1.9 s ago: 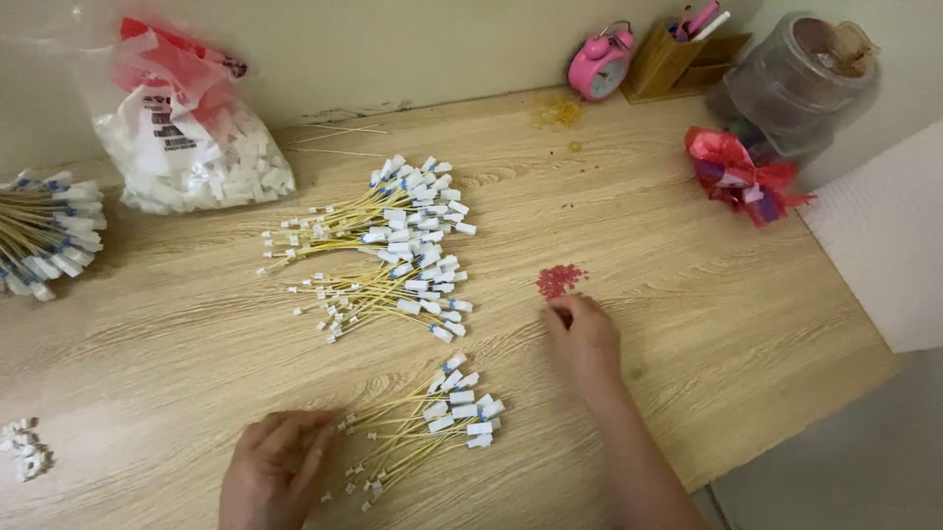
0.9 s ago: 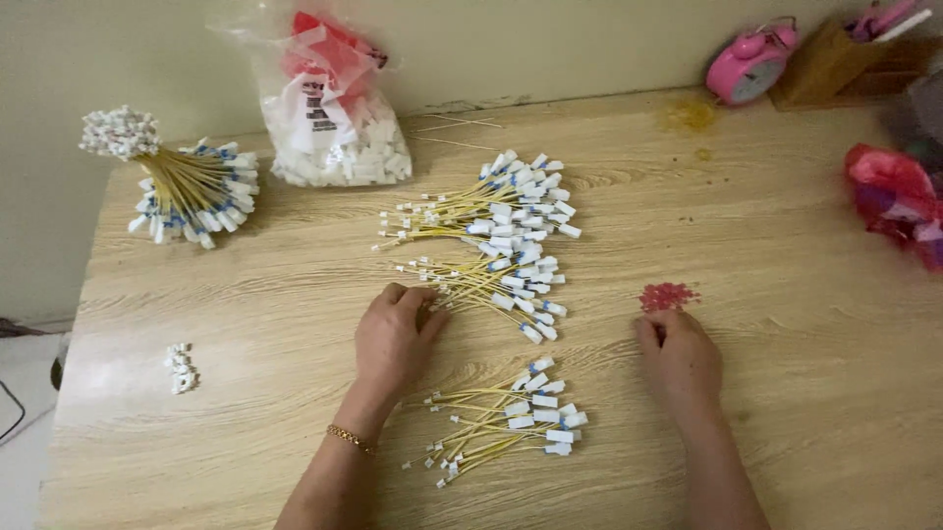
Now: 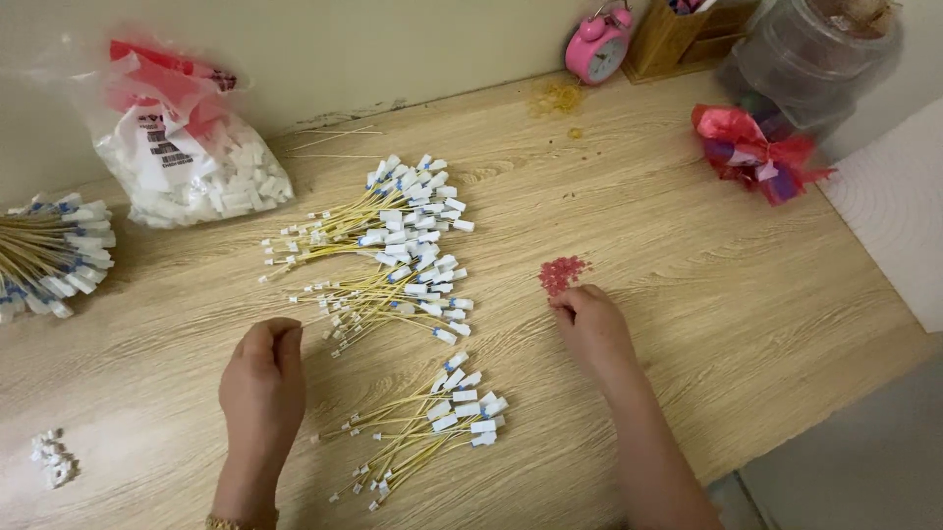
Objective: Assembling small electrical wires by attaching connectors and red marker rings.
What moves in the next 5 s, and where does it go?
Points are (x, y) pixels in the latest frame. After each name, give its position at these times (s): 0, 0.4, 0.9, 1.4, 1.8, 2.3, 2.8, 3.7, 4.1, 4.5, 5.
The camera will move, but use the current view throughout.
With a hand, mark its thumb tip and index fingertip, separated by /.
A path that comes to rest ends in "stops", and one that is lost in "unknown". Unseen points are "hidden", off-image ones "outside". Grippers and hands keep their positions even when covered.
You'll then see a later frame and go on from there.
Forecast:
yellow wire with white connectors: (361, 314) (372, 320) (374, 322) (363, 337) (364, 363) (372, 372) (385, 408) hidden hidden hidden hidden
left hand: (294, 330)/(292, 328) (314, 358)/(315, 341) (318, 361)/(321, 353) (320, 367)/(317, 351) (339, 377)/(334, 355) (345, 387)/(338, 361) (346, 420)/(336, 386) (335, 329)/(332, 325) (336, 326)/(332, 324) (336, 325)/(325, 325) (336, 347)/(339, 328)
right hand: (558, 309)/(559, 303) (547, 311)/(555, 311) (526, 311)/(532, 308) (379, 378)/(367, 365) (357, 379)/(354, 365) (358, 392)/(360, 382) (365, 423)/(359, 418) (457, 362)/(451, 351) (574, 305)/(576, 294) (537, 298)/(551, 300) (514, 302)/(518, 300)

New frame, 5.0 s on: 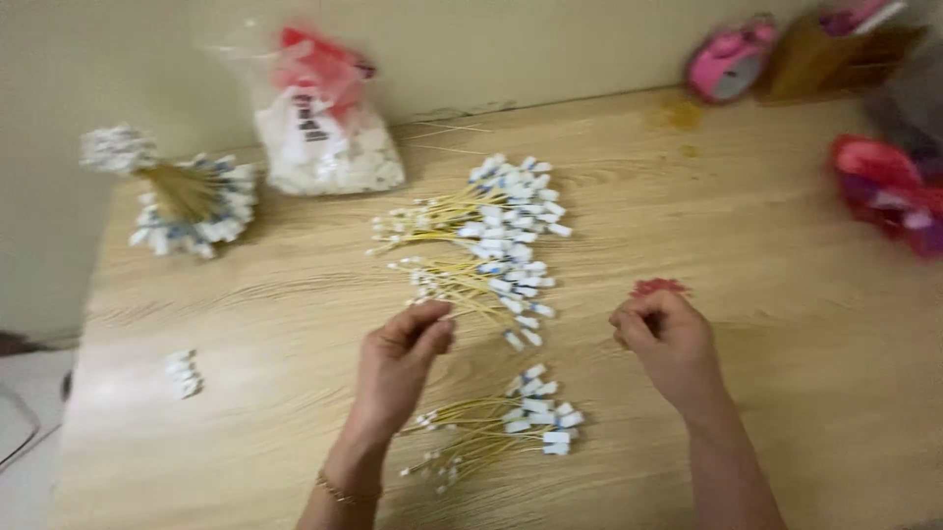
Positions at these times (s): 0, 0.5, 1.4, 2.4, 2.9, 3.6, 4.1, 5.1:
yellow wire with white connectors: (483, 312) (476, 312) (474, 345) (485, 363) (462, 383) hidden hidden hidden
yellow wire with white connectors: hidden hidden hidden hidden hidden (453, 283) (465, 302) (473, 313)
left hand: (445, 327)/(450, 309) (427, 328)/(427, 316) (443, 349)/(435, 329) (450, 364)/(442, 338) (402, 330)/(398, 324) (400, 279)/(397, 272) (405, 315)/(404, 305) (423, 349)/(427, 338)
right hand: (621, 319)/(626, 318) (500, 358)/(490, 352) (463, 355)/(463, 344) (467, 370)/(458, 361) (464, 390)/(467, 379) (675, 345)/(673, 325) (650, 342)/(657, 331) (596, 322)/(600, 318)

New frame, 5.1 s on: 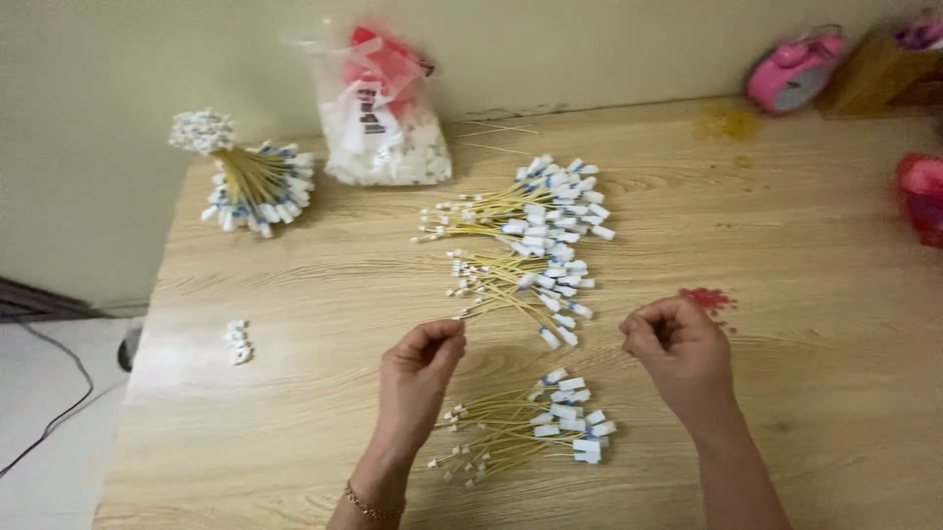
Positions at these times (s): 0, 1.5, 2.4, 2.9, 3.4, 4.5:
yellow wire with white connectors: (508, 306) (508, 362) (519, 377) hidden hidden hidden
left hand: (458, 338)/(462, 327) (484, 370)/(479, 334) (490, 380)/(491, 342) (454, 343)/(452, 332) (461, 294)/(452, 282) (462, 274)/(459, 269)
right hand: (633, 324)/(636, 320) (499, 376)/(499, 364) (522, 375)/(521, 372) (659, 332)/(668, 332) (654, 331)/(667, 333) (653, 331)/(648, 317)

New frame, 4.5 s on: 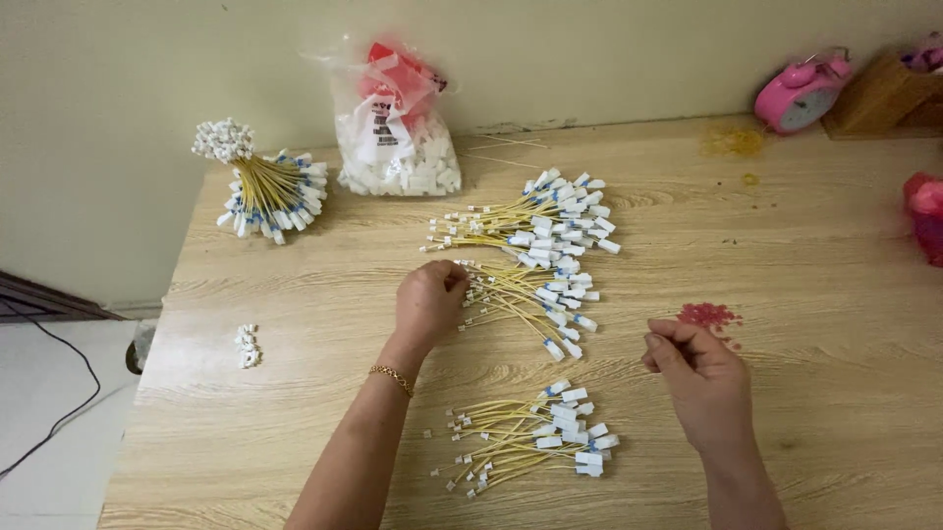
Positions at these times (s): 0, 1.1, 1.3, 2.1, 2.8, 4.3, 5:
yellow wire with white connectors: (513, 280) (519, 332) (523, 340) (534, 367) (521, 393) hidden hidden
yellow wire with white connectors: hidden hidden hidden hidden hidden (530, 286) (529, 346)
left hand: (466, 283)/(462, 278) (486, 341)/(484, 312) (492, 345)/(490, 312) (496, 365)/(494, 324) (461, 387)/(463, 380) (495, 275)/(489, 271) (493, 343)/(498, 333)
right hand: (655, 342)/(651, 328) (513, 349)/(509, 336) (514, 355)/(510, 344) (517, 374)/(513, 368) (674, 370)/(686, 363) (642, 349)/(639, 334) (519, 358)/(520, 348)

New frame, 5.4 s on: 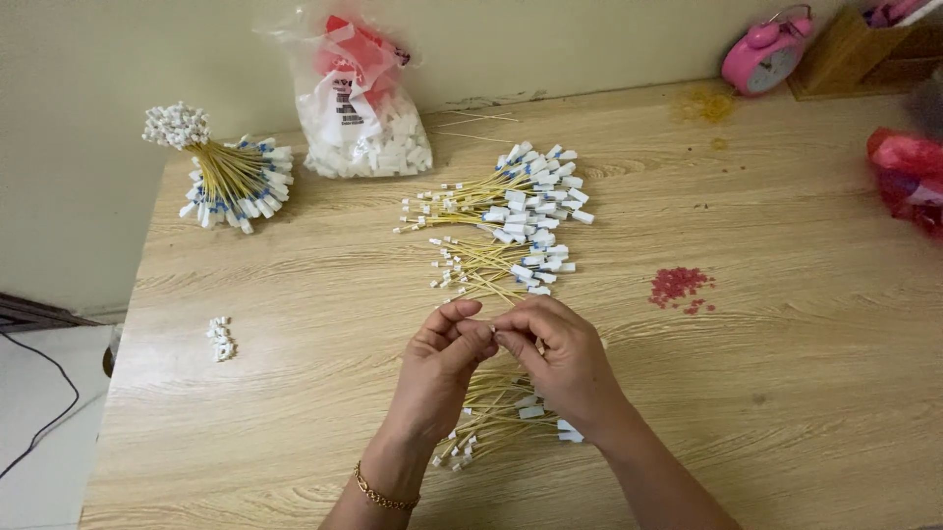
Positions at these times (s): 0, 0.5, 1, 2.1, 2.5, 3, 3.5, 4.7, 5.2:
yellow wire with white connectors: (513, 331) (515, 342) (508, 356) (494, 348) stops
yellow wire with white connectors: hidden hidden hidden hidden hidden (486, 275) (499, 296) (511, 332) (518, 335)
left hand: (479, 329)/(476, 307) (472, 332)/(469, 309) (471, 348)/(471, 330) (449, 259)/(447, 249) (437, 251)/(433, 244) (436, 263)/(434, 255) (446, 295)/(446, 288) (477, 326)/(476, 310) (474, 326)/(475, 309)
right hand: (499, 336)/(497, 326) (499, 346)/(491, 336) (516, 350)/(513, 343) (667, 306)/(667, 303) (650, 309)/(643, 304) (594, 313)/(587, 305) (524, 317)/(521, 303) (491, 339)/(491, 328) (495, 338)/(495, 328)

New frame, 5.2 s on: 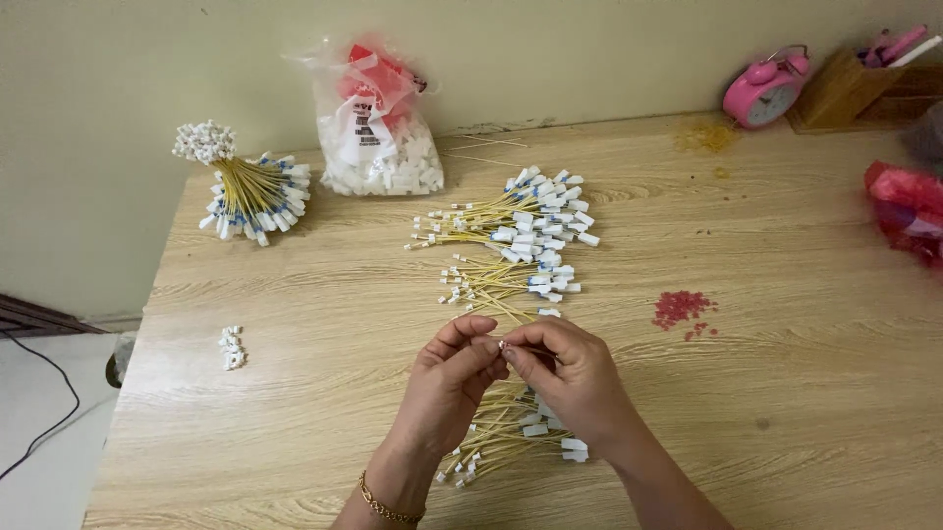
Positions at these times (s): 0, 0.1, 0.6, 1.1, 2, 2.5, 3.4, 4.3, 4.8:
yellow wire with white connectors: (530, 353) (530, 353) (530, 350) (529, 349) (536, 352) (536, 358) (509, 382) (502, 383) hidden
left hand: (487, 343)/(488, 326) (487, 343)/(488, 326) (488, 342)/(490, 329) (488, 343)/(488, 330) (495, 348)/(494, 329) (498, 349)/(499, 332) (457, 369)/(458, 355) (446, 281)/(445, 265) (452, 275)/(452, 269)
right hand: (508, 355)/(508, 346) (509, 354)/(507, 345) (531, 342)/(535, 339) (554, 341)/(547, 328) (514, 354)/(517, 344) (516, 358)/(515, 348) (591, 351)/(588, 339) (683, 344)/(683, 336) (667, 341)/(673, 336)

